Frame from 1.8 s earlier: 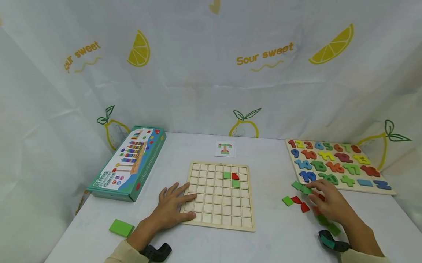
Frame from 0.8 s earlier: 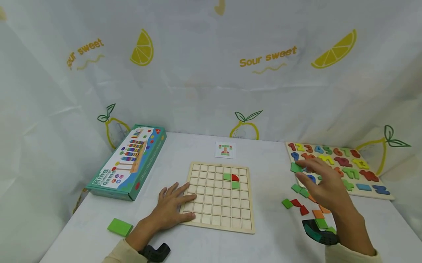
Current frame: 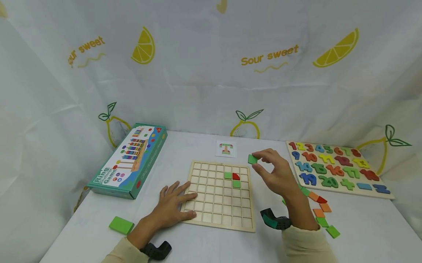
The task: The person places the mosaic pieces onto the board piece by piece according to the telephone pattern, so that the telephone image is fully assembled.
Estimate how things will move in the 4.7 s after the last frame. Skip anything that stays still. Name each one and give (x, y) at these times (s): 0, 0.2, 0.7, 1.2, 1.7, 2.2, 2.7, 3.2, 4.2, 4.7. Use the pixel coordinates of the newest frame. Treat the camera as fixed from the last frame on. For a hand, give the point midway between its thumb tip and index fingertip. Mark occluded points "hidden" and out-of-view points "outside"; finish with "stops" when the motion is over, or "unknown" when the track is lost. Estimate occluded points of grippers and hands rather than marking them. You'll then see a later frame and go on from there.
green square tile: (253, 159) (243, 159) (227, 160) (222, 167) (220, 173) stops
right hand: (258, 162) (248, 162) (233, 162) (226, 168) (225, 173) (223, 174) (225, 173) (233, 164) (278, 167) (303, 173)

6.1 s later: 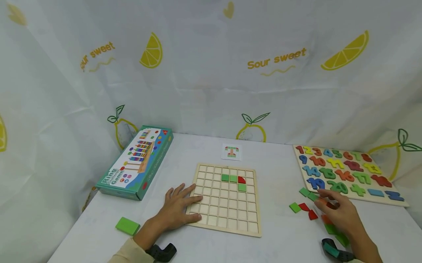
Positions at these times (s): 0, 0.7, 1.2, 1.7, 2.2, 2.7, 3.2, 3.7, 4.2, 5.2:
green square tile: (313, 197) (312, 196) (313, 194) (310, 185) (295, 173) (271, 163) (244, 160) (226, 164) (219, 171) (217, 176)
right hand: (321, 197) (319, 198) (322, 195) (318, 185) (301, 173) (278, 163) (251, 161) (232, 165) (224, 170) (221, 175)

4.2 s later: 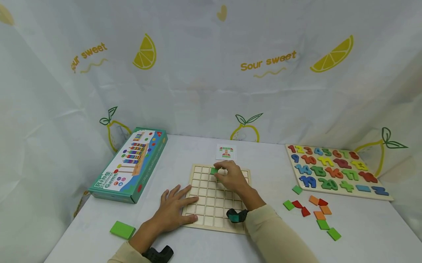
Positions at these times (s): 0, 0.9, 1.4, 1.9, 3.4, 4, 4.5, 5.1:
right hand: (219, 170) (216, 175) (216, 176) (220, 171) (285, 168) (304, 171) (304, 179) (300, 187)

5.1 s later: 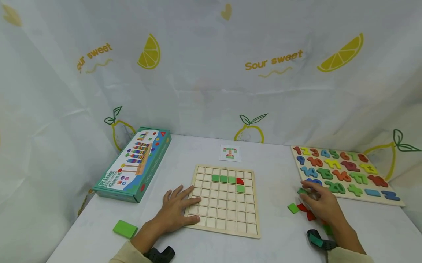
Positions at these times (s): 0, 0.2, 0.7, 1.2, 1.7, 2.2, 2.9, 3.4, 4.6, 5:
green square tile: (302, 192) (302, 192) (302, 194) (302, 195) (301, 192) (297, 184) (277, 171) (256, 163) (213, 166) (211, 170)
right hand: (306, 189) (305, 190) (304, 195) (305, 195) (306, 191) (302, 185) (282, 172) (261, 163) (217, 167) (214, 170)

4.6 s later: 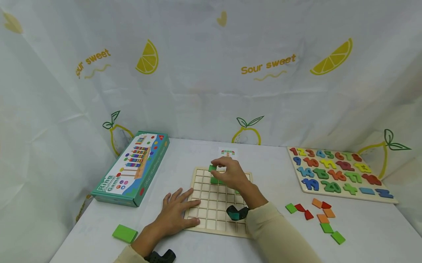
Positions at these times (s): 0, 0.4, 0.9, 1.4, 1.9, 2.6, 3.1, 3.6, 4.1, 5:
green square tile: (212, 168) (209, 172) (207, 177) (206, 181) (205, 184) stops
right hand: (216, 169) (213, 172) (210, 177) (209, 181) (208, 185) (208, 183) (218, 172) (244, 172) (278, 178) (312, 202)

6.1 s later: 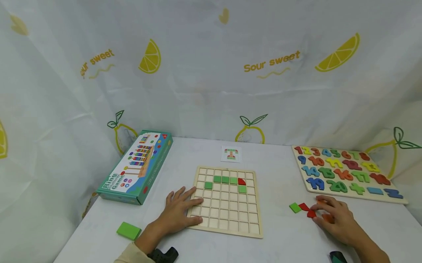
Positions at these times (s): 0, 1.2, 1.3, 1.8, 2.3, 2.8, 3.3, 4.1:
red quarter-circle tile: (311, 214) (306, 185) (302, 182) (271, 169) (242, 159) (220, 162) (211, 169) (209, 178)
right hand: (317, 216) (313, 185) (309, 182) (280, 169) (249, 161) (226, 163) (217, 170) (214, 178)

